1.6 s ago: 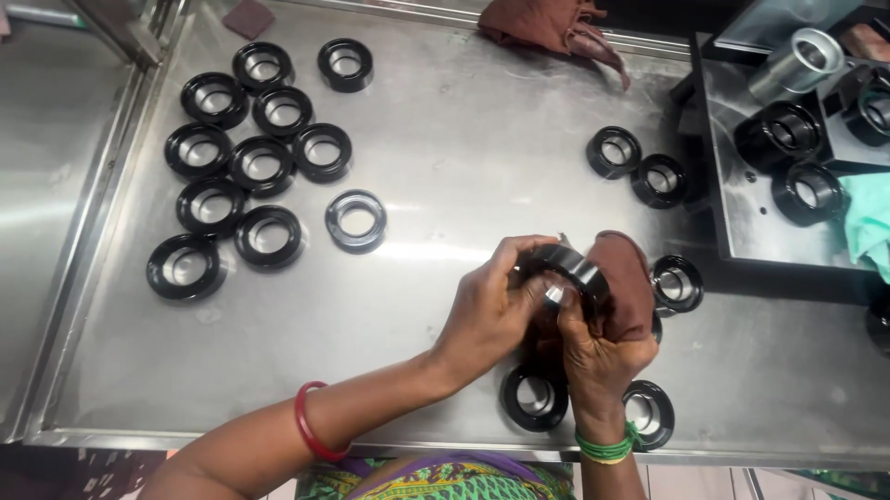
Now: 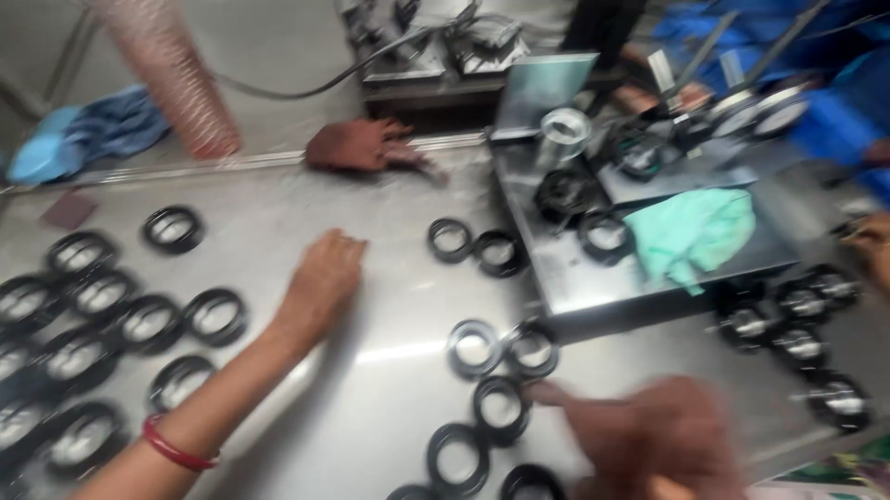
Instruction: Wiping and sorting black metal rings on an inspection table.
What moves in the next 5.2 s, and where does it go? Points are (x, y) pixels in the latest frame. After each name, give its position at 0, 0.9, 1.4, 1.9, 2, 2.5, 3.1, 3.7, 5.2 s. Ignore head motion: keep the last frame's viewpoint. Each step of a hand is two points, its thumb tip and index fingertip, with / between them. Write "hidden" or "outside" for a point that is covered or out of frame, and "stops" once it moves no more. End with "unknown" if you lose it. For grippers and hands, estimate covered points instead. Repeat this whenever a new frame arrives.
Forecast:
brown wiping cloth: hidden hidden hidden hidden hidden hidden (431, 473) outside (456, 472)
black metal ring: (449, 239) (430, 331) (412, 415) (372, 431) (366, 437) (400, 425) (424, 480) (441, 461) (417, 482)
left hand: (354, 281)/(358, 243) (435, 373)/(451, 365) outside/(424, 420) (395, 411)/(403, 403) (393, 435)/(398, 393) (413, 454)/(411, 394) (440, 475)/(435, 420) (471, 491)/(453, 423) (455, 414)/(449, 380)

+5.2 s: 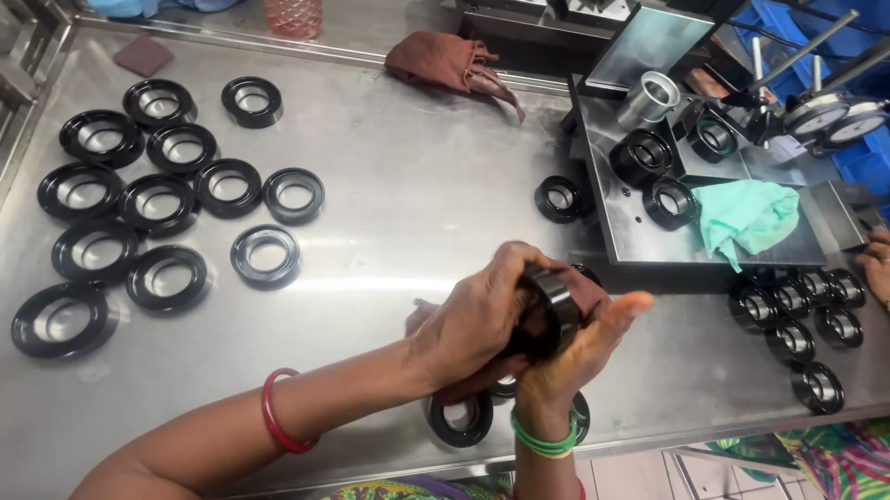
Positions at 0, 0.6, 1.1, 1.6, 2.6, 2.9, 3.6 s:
brown wiping cloth: (535, 333) (562, 322) (566, 304) (626, 348) (594, 353) (586, 355) (497, 359)
black metal ring: (545, 312) (541, 287) (365, 193) (292, 208) stops
black metal ring: (560, 199) (560, 199) (560, 199) (560, 199) (510, 225) (448, 264) (480, 315)
left hand: (538, 291)/(542, 261) (523, 289)/(525, 258) (359, 181)/(356, 171) (364, 172)/(352, 143) (512, 257)/(514, 235) (475, 260)/(453, 275) (478, 272)/(481, 292)
right hand: (627, 309)/(547, 295) (544, 294)/(553, 290) (569, 306)/(561, 287) (583, 303)/(563, 269) unknown

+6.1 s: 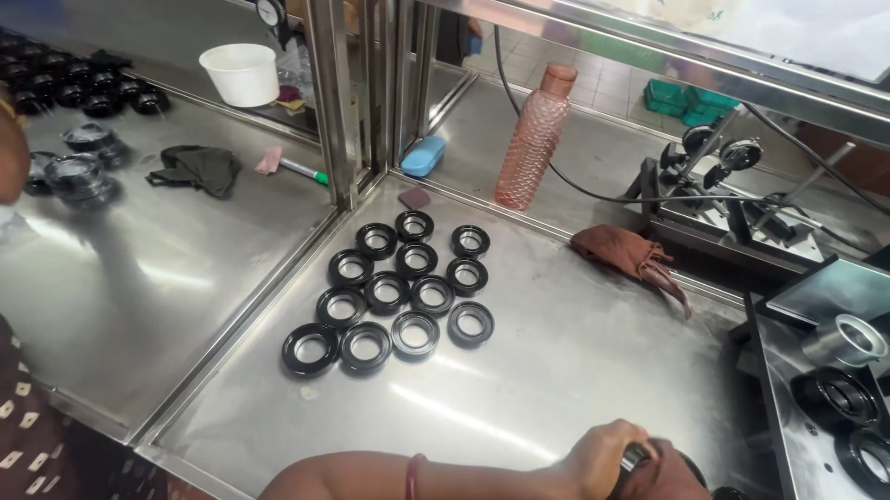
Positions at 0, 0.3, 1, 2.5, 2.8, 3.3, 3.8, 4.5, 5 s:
black metal ring: (633, 461) (644, 490) (647, 479) outside outside hidden hidden (640, 427) (661, 472)
left hand: (646, 461)/(644, 455) (656, 482)/(653, 482) (670, 483)/(672, 448) outside/(633, 495) outside outside outside (641, 393)/(614, 421) (685, 486)/(646, 455)

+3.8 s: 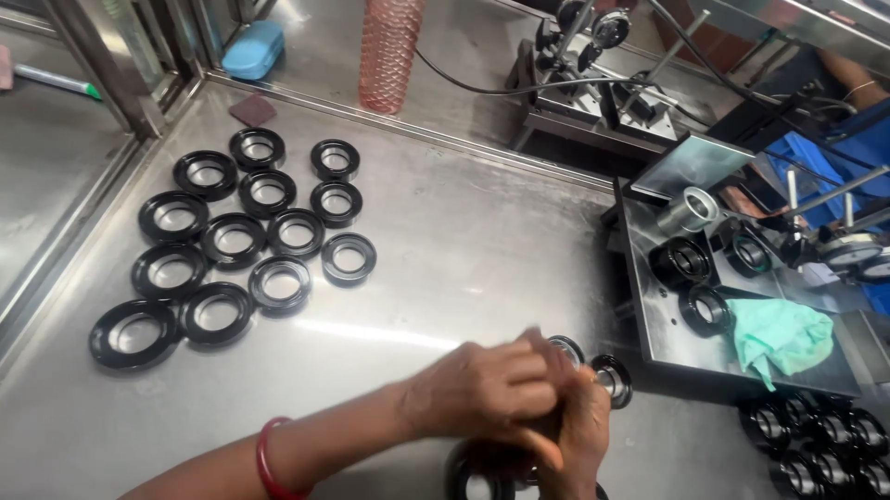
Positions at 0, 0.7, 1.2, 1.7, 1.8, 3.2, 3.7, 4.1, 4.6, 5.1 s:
brown wiping cloth: (545, 389) (551, 412) (551, 424) (560, 371) (532, 399) (524, 426) (458, 463) (479, 436) (494, 402) (513, 386)
black metal ring: hidden (499, 321) (520, 360) (505, 365) (500, 354) (510, 400) (506, 393) (503, 386) (464, 353) (491, 349)
left hand: (548, 470)/(524, 408) (496, 289)/(477, 320) (539, 370)/(508, 346) (521, 324)/(522, 362) (517, 320)/(511, 356) (532, 412)/(531, 381) (524, 381)/(492, 363) (492, 307)/(492, 347) (442, 274)/(440, 323) (476, 343)/(472, 314)
right hand: (576, 369)/(536, 375) (589, 384)/(581, 371) (589, 410)/(591, 376) (526, 367)/(545, 350) (519, 387)/(530, 369) (505, 431)/(508, 374) (517, 373)/(481, 399) (523, 355)/(504, 360) (531, 375)/(504, 354) (490, 353)/(513, 348)

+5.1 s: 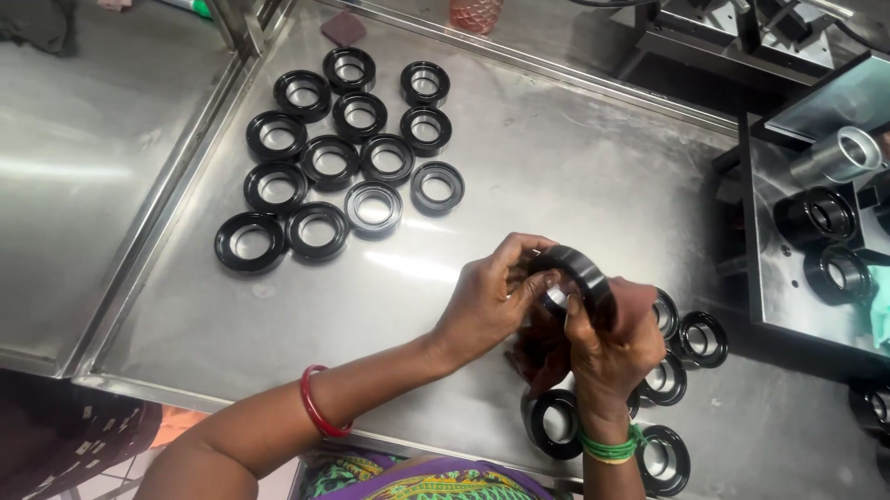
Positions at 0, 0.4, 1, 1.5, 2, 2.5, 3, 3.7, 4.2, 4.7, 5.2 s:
brown wiping cloth: (591, 326) (567, 348) (591, 357) (620, 367) (658, 381) (559, 388) (569, 396) (584, 403) (598, 393) (571, 401) (565, 416)
black metal ring: (572, 286) (519, 291) (406, 232) (413, 244) (409, 251) (560, 319) (578, 328) (583, 355) (554, 326) (575, 329) (568, 332)
left hand: (556, 279)/(553, 249) (492, 284)/(511, 235) (395, 213)/(394, 209) (397, 272)/(392, 259) (414, 288)/(396, 267) (523, 307)/(544, 301) (561, 319)/(577, 274) (553, 310)/(576, 336) (555, 310)/(564, 297) (566, 314)/(587, 283) (559, 322)/(583, 287)
right hand: (570, 291)/(596, 288) (585, 314)/(595, 310) unknown

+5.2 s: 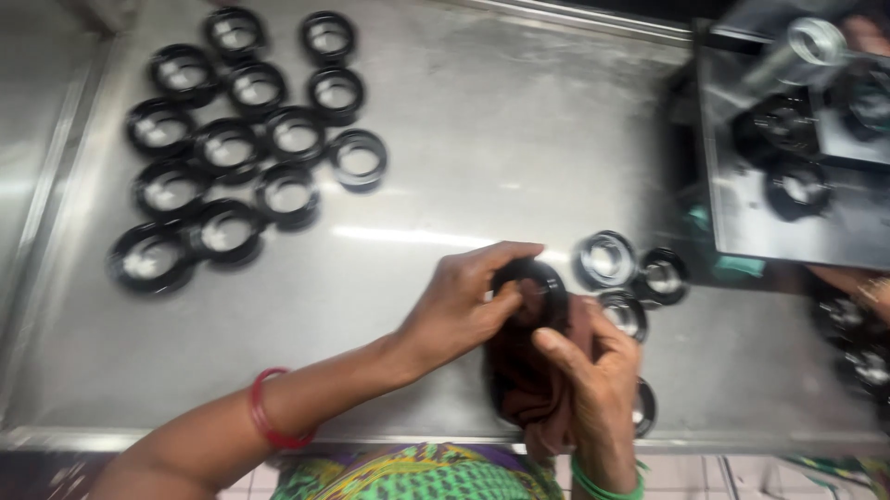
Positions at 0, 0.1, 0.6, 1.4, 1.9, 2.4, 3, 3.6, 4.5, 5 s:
brown wiping cloth: (535, 382) (540, 383) (726, 295) (641, 360) (667, 363) (614, 366) (631, 354) (669, 397) (754, 493) (580, 320)
black metal ring: (528, 296) (535, 299) (753, 240) (710, 354) (748, 365) (685, 378) (592, 164) (624, 70) (636, 69) (636, 69)
black metal ring: (605, 260) (605, 260) (605, 260) (605, 260) (605, 260) (605, 260) (605, 260) (605, 260) (582, 274) (514, 300)
black metal ring: (797, 186) (797, 186) (797, 186) (834, 196) (815, 207) (788, 202) stops
left hand: (519, 287)/(538, 247) (512, 284)/(519, 236) (449, 257)/(454, 240) (784, 205)/(789, 198) (775, 240)/(802, 200) (803, 296)/(799, 265) (591, 160)/(582, 165) (608, 100)/(625, 58) (557, 293)/(570, 286) (505, 242)/(509, 282)
right hand: (542, 333)/(545, 301) (553, 326)/(542, 295) (722, 259)/(764, 272) (819, 399)/(810, 342) (795, 402)/(776, 357) (878, 259)/(871, 236) outside/(885, 296) outside/(889, 361) (865, 363)/(845, 325) (560, 333)/(567, 315)

